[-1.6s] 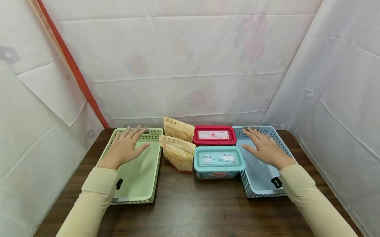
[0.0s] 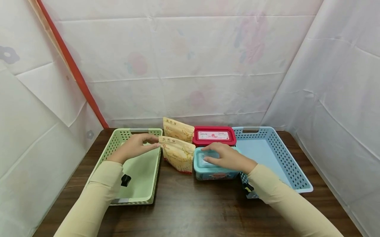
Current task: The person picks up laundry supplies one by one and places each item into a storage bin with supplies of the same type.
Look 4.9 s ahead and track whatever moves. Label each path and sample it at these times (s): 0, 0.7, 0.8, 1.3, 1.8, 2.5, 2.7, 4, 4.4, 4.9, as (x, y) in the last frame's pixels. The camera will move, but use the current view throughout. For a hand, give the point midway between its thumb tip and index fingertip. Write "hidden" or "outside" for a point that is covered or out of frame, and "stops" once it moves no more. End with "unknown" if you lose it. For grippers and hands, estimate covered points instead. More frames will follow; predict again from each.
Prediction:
yellow stand-up pouch: (178, 154) (178, 154) (178, 154) (178, 154) (177, 154) (178, 153) (177, 152) (176, 141) (175, 141) (171, 139)
left hand: (155, 143) (156, 143) (156, 143) (157, 145) (157, 145) (156, 143) (155, 142) (152, 131) (151, 131) (146, 128)
right hand: (197, 156) (188, 158) (187, 158) (186, 160) (186, 160) (186, 158) (187, 156) (188, 144) (187, 142) (183, 138)

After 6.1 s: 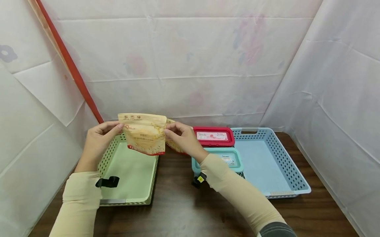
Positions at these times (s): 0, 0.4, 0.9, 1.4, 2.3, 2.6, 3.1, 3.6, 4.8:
yellow stand-up pouch: (144, 134) (140, 134) (133, 132) (133, 132) (132, 135) stops
left hand: (117, 125) (112, 126) (106, 125) (105, 127) (106, 129) (106, 130) (107, 132) (108, 132) (103, 128)
right hand: (159, 131) (155, 130) (147, 127) (145, 127) (142, 132) stops

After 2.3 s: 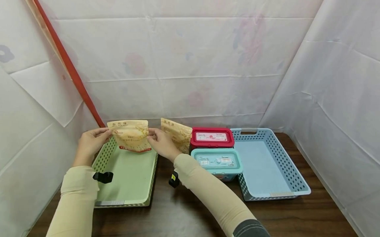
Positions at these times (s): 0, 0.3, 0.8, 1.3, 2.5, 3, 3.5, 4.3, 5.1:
left hand: (105, 129) (105, 131) (106, 132) (106, 133) (102, 128) (104, 128) (114, 131) (137, 135) (151, 137)
right hand: (141, 133) (141, 134) (141, 135) (142, 135) (143, 135) (147, 137) (160, 139) (175, 143) (186, 142)

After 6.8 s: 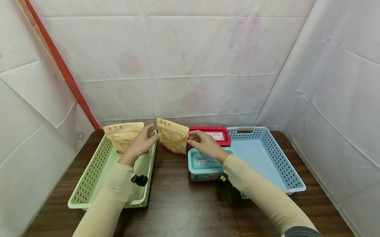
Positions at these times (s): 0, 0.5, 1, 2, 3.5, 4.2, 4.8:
left hand: (151, 128) (155, 124) (155, 124) (154, 129) (152, 121) (151, 119) (146, 119)
right hand: (182, 138) (182, 136) (181, 137) (184, 142) (182, 131) (185, 129) (183, 125)

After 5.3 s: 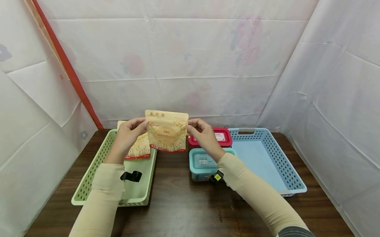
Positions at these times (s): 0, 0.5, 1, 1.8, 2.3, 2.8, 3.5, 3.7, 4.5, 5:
yellow stand-up pouch: (167, 131) (160, 133) (152, 136) (139, 137) (129, 139) (122, 143) (120, 149) (120, 151) (122, 156) (122, 157)
left hand: (142, 120) (135, 122) (127, 125) (112, 128) (101, 131) (93, 136) (92, 143) (92, 145) (94, 151) (94, 152)
right hand: (181, 126) (174, 128) (166, 130) (153, 131) (144, 133) (135, 137) (133, 143) (133, 145) (134, 150) (134, 151)

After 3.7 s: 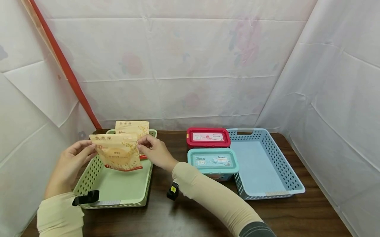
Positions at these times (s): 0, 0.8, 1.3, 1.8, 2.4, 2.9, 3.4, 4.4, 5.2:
left hand: (89, 145) (91, 152) (91, 153) (90, 153) (90, 152) (89, 147) (88, 143) (89, 139) (104, 139)
right hand: (131, 146) (132, 151) (132, 152) (131, 153) (130, 151) (132, 147) (134, 145) (137, 141) (149, 143)

